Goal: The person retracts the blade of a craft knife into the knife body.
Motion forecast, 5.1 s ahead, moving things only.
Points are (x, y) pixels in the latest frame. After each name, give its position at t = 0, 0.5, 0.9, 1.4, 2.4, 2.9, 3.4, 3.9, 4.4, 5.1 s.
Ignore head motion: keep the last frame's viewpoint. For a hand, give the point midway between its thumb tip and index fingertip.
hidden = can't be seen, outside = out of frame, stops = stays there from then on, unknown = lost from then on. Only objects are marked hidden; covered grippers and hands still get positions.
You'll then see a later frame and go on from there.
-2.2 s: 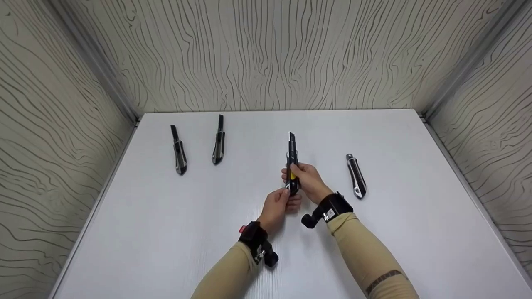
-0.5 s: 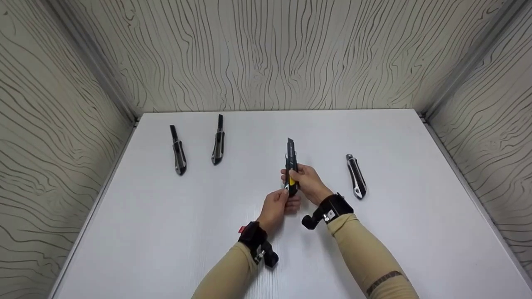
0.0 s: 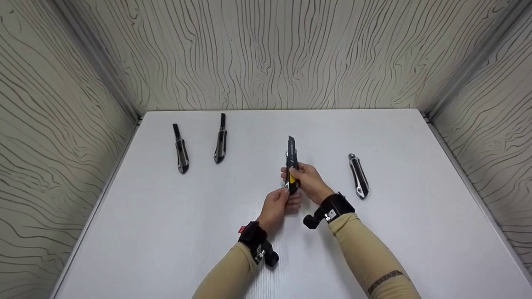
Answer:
black craft knife with yellow slider: (292, 165) (291, 163) (292, 164) (293, 165) (291, 165) (291, 165) (291, 165) (292, 165) (300, 166) (326, 170)
left hand: (299, 198) (299, 195) (299, 196) (299, 196) (298, 196) (298, 197) (298, 196) (299, 196) (306, 196) (332, 201)
right hand: (295, 174) (295, 174) (294, 175) (296, 176) (295, 177) (295, 178) (294, 178) (295, 178) (304, 177) (332, 181)

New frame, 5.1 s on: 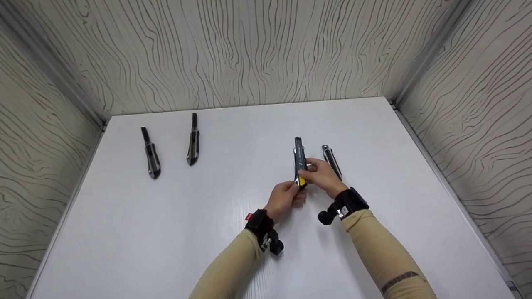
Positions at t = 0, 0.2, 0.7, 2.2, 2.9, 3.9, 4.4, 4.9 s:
black craft knife with yellow slider: (300, 163) (309, 163) (319, 167) stops
left hand: (308, 193) (318, 194) (318, 197) (284, 187) (222, 174) (204, 167) stops
right hand: (306, 174) (316, 174) (326, 175) (324, 175) (277, 171) (249, 182) (252, 182) (255, 182)

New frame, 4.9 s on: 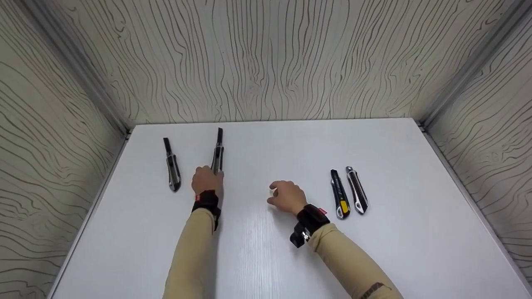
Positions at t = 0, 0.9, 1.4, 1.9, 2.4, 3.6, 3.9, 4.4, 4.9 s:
silver and black craft knife: (218, 158) (238, 165) (260, 175) (277, 186) (284, 192) (293, 196) stops
left hand: (224, 182) (243, 190) (263, 199) (278, 209) (286, 215) (295, 217) (300, 219) (301, 221) (302, 223)
right hand: (276, 202) (283, 202) (290, 199) (293, 187) stops

